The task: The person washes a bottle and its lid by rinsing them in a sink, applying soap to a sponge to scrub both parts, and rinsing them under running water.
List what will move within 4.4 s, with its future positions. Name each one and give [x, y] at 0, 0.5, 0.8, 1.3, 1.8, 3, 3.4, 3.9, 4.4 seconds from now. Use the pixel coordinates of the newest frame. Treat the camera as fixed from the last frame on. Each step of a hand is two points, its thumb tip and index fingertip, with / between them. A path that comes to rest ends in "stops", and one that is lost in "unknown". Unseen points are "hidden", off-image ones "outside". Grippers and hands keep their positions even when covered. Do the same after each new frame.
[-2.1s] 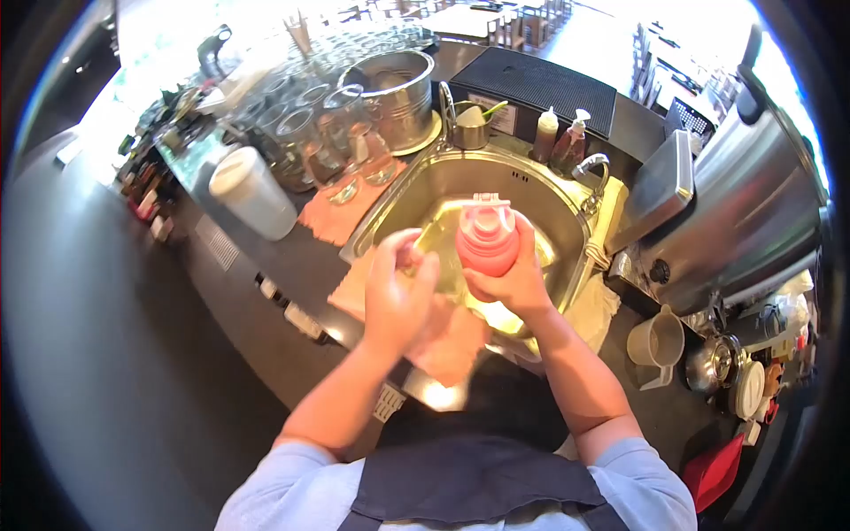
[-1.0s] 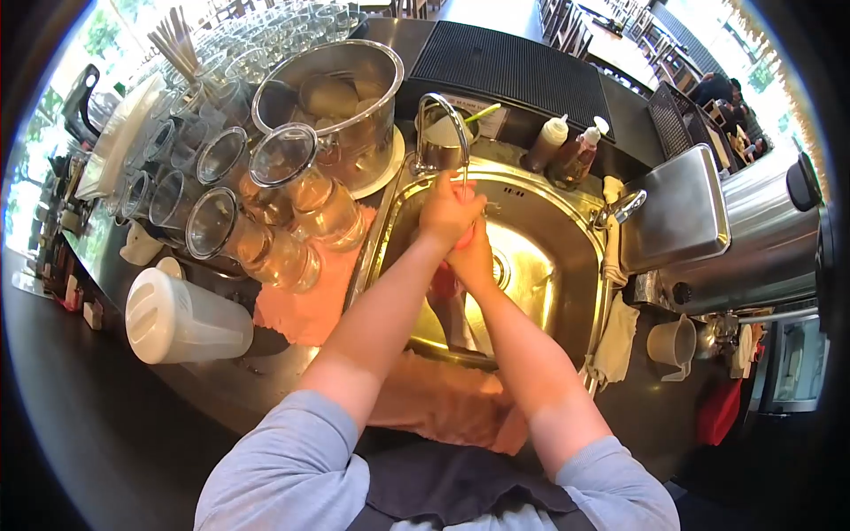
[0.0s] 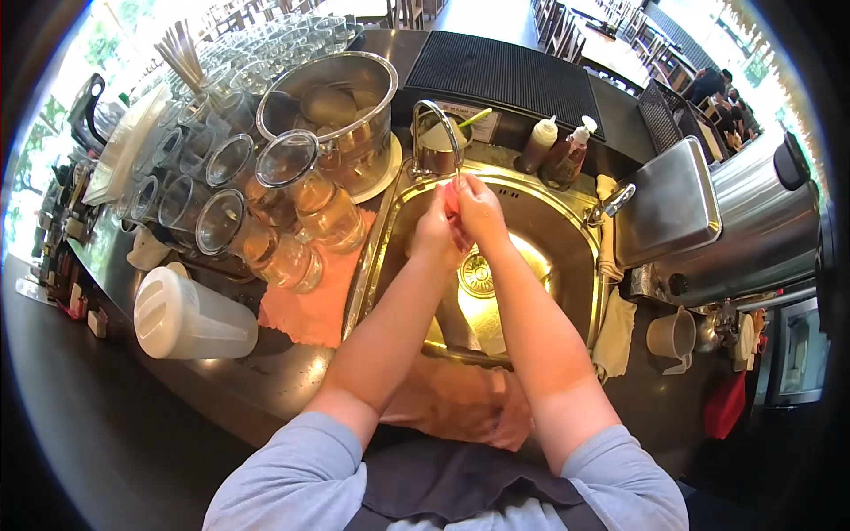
pink metal bottle: [460, 239] [460, 239] [446, 241] [451, 290] [466, 302] [437, 251] stops
pink bottle lid: [452, 196] [464, 192] [435, 188] [400, 285] [420, 282] [449, 347] [426, 324] [452, 319] [452, 319]
gray and green sponge: [441, 135] [441, 135] [441, 135] [441, 135] [441, 135] [447, 135] [500, 140] [483, 265] [495, 269]
left hand: [432, 189]/[456, 189] [478, 188]/[472, 185] [422, 168]/[429, 175] [389, 262]/[400, 267] [406, 267]/[416, 261] [455, 347]/[441, 326] [439, 324]/[421, 303] [465, 260]/[457, 248] [479, 206]/[485, 214]
right hand: [451, 189]/[452, 183] [475, 190]/[475, 190] [438, 237]/[468, 195] [481, 235]/[471, 240] [477, 264]/[463, 270] [444, 142]/[451, 124] [521, 132]/[520, 122] [483, 256]/[479, 229] [488, 269]/[487, 269]

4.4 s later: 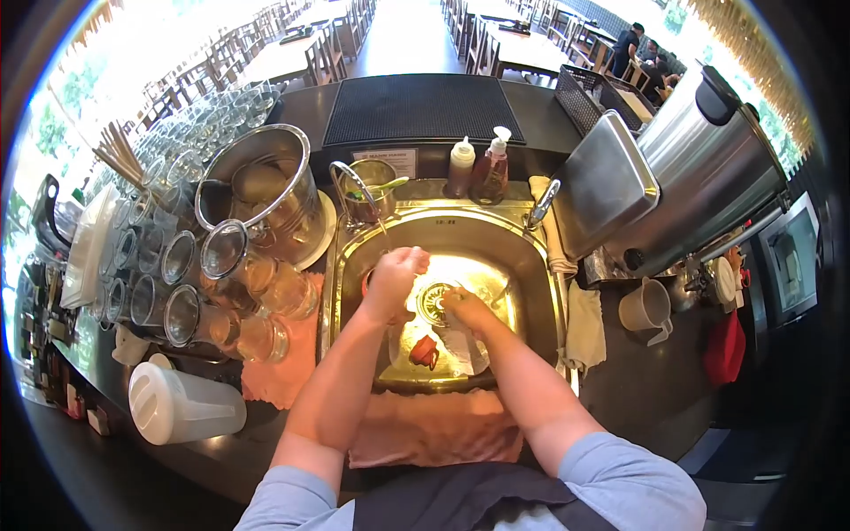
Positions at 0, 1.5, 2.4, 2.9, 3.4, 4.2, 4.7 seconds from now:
pink metal bottle: [369, 284] [369, 284] [369, 284] [369, 284] [369, 284] [396, 298] [402, 311]
gray and green sponge: [449, 297] [501, 192] [503, 202] [502, 197] [499, 214] [418, 266] [400, 260]
left hand: [412, 245]/[421, 251] [488, 152]/[501, 136] [486, 152]/[509, 131] [484, 156]/[505, 141] [485, 152]/[505, 136] [403, 283]/[391, 275] [421, 305]/[399, 286]
right hand: [442, 299]/[441, 299] [525, 179]/[513, 177] [527, 187]/[516, 185] [524, 182]/[513, 181] [521, 200]/[506, 197] [417, 262]/[413, 266] [395, 242]/[385, 250]

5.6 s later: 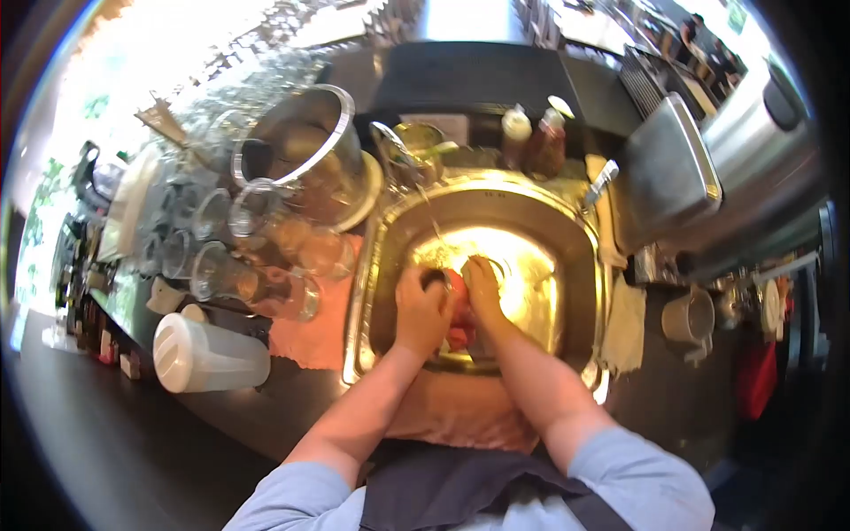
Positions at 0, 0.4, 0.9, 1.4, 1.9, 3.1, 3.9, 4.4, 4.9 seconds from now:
pink metal bottle: [446, 292] [444, 309] [477, 305] [497, 308] [506, 312] [587, 388] [530, 336] [506, 313] [516, 317]
gray and green sponge: [475, 265] [476, 270] [515, 290] [539, 300] [573, 265] [587, 296] [543, 285] [531, 303] [571, 286]
left hand: [455, 291]/[442, 285] [456, 317]/[440, 319] [450, 287]/[466, 293] [443, 314]/[459, 314] [437, 312]/[446, 300] [530, 383]/[514, 355] [524, 354]/[518, 338] [513, 328]/[505, 290] [520, 337]/[512, 315]
right hand: [471, 266]/[467, 257] [467, 265]/[463, 265] [508, 281]/[513, 266] [554, 274]/[526, 261] [588, 240]/[571, 235] [579, 269]/[564, 278] [540, 283]/[539, 270] [521, 307]/[535, 290] [567, 286]/[572, 274]

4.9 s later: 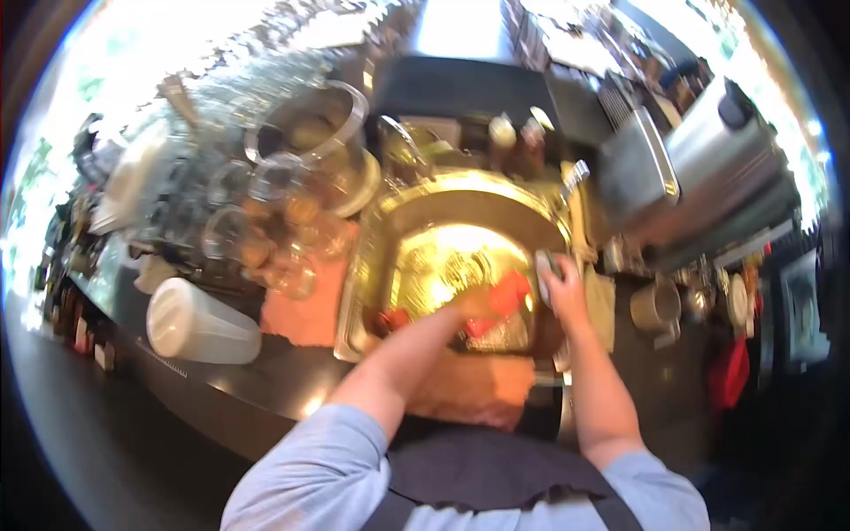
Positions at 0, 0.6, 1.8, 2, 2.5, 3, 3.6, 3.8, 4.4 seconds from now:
pink metal bottle: [497, 303] [512, 304] [498, 308] [491, 300] [488, 302] [480, 306] [482, 304] [489, 323] [491, 327]
gray and green sponge: [547, 272] [538, 253] [521, 276] [516, 273] [546, 267] [555, 279] [496, 295] [498, 309] [508, 323]
left hand: [500, 322]/[492, 304] [520, 286]/[525, 292] [502, 323]/[488, 285] [505, 323]/[485, 277] [496, 323]/[479, 277] [494, 336]/[468, 273] [495, 323]/[486, 283] [498, 338]/[495, 298] [495, 349]/[502, 311]
right hand: [544, 271]/[548, 262] [532, 246]/[532, 244] [528, 277]/[516, 273] [522, 276]/[520, 273] [553, 270]/[550, 256] [568, 271]/[554, 269] [503, 291]/[503, 284] [499, 307]/[502, 306] [521, 329]/[513, 323]

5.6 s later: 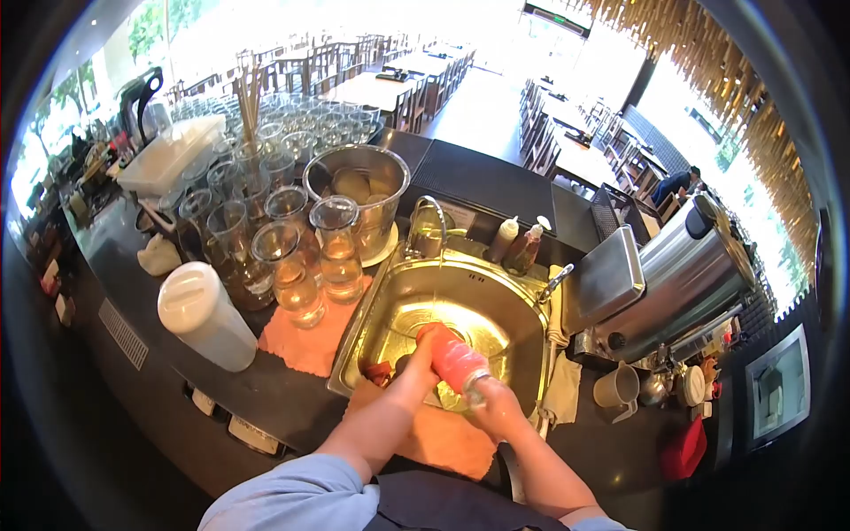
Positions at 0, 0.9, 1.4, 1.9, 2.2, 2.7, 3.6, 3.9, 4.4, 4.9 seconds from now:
pink metal bottle: [452, 358] [451, 334] [455, 337] [456, 327] [453, 330] [460, 339] [479, 357] [481, 344] [506, 345] [517, 351]
gray and green sponge: [475, 394] [475, 387] [466, 389] [457, 391] [458, 375] [479, 362] [554, 335] [509, 343] [520, 392] [502, 385]
left hand: [432, 325]/[444, 335] [445, 313]/[448, 315] [454, 316]/[463, 323] [441, 311]/[463, 310] [442, 312]/[457, 316] [448, 327]/[468, 334] [483, 374]/[478, 335] [500, 361]/[476, 323] [516, 358]/[506, 322] [383, 379]/[386, 371]
right hand: [472, 393]/[475, 379] [459, 386]/[469, 375] [458, 382]/[463, 381] [467, 363]/[453, 369] [455, 366]/[454, 364] [476, 354]/[467, 352] [562, 340]/[565, 342] [506, 350]/[502, 351] [531, 387]/[524, 389] [519, 383]/[510, 363]

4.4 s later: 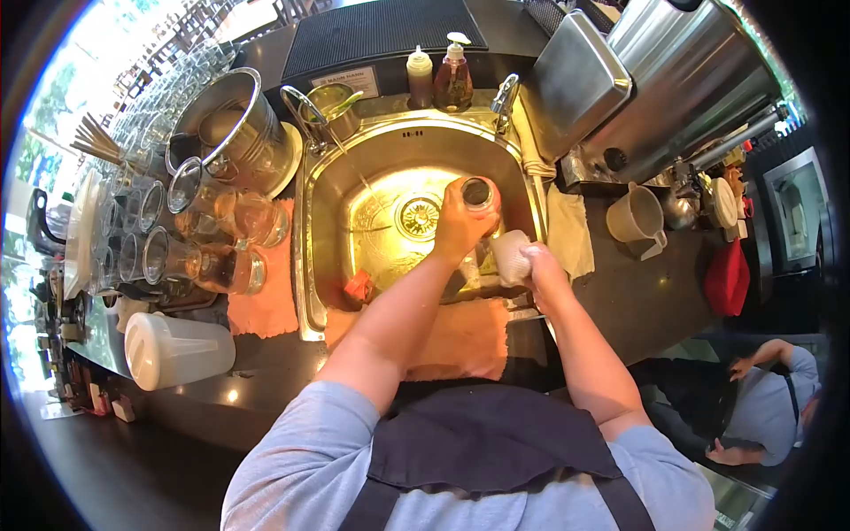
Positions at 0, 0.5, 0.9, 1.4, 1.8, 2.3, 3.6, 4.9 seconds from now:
pink bottle lid: [357, 285] [365, 288] [417, 228] [400, 244] [381, 231] [404, 237] [377, 235] [370, 234]
gray and green sponge: [513, 256] [481, 261] [435, 220] [414, 221] [399, 221] [414, 234] [395, 231] [383, 249]
left hand: [494, 214]/[463, 175] [364, 291]/[364, 281] [395, 205]/[417, 211] [366, 208]/[391, 218] [366, 216]/[390, 216] [366, 218]/[390, 222] [372, 216]/[380, 220] [353, 223]/[369, 221]
right hand: [524, 247]/[517, 250] [500, 254]/[483, 228] [431, 231]/[439, 203] [404, 229]/[405, 215] [397, 255]/[397, 241] [396, 251]/[409, 225] [387, 244]/[383, 238] [377, 261]/[367, 239]

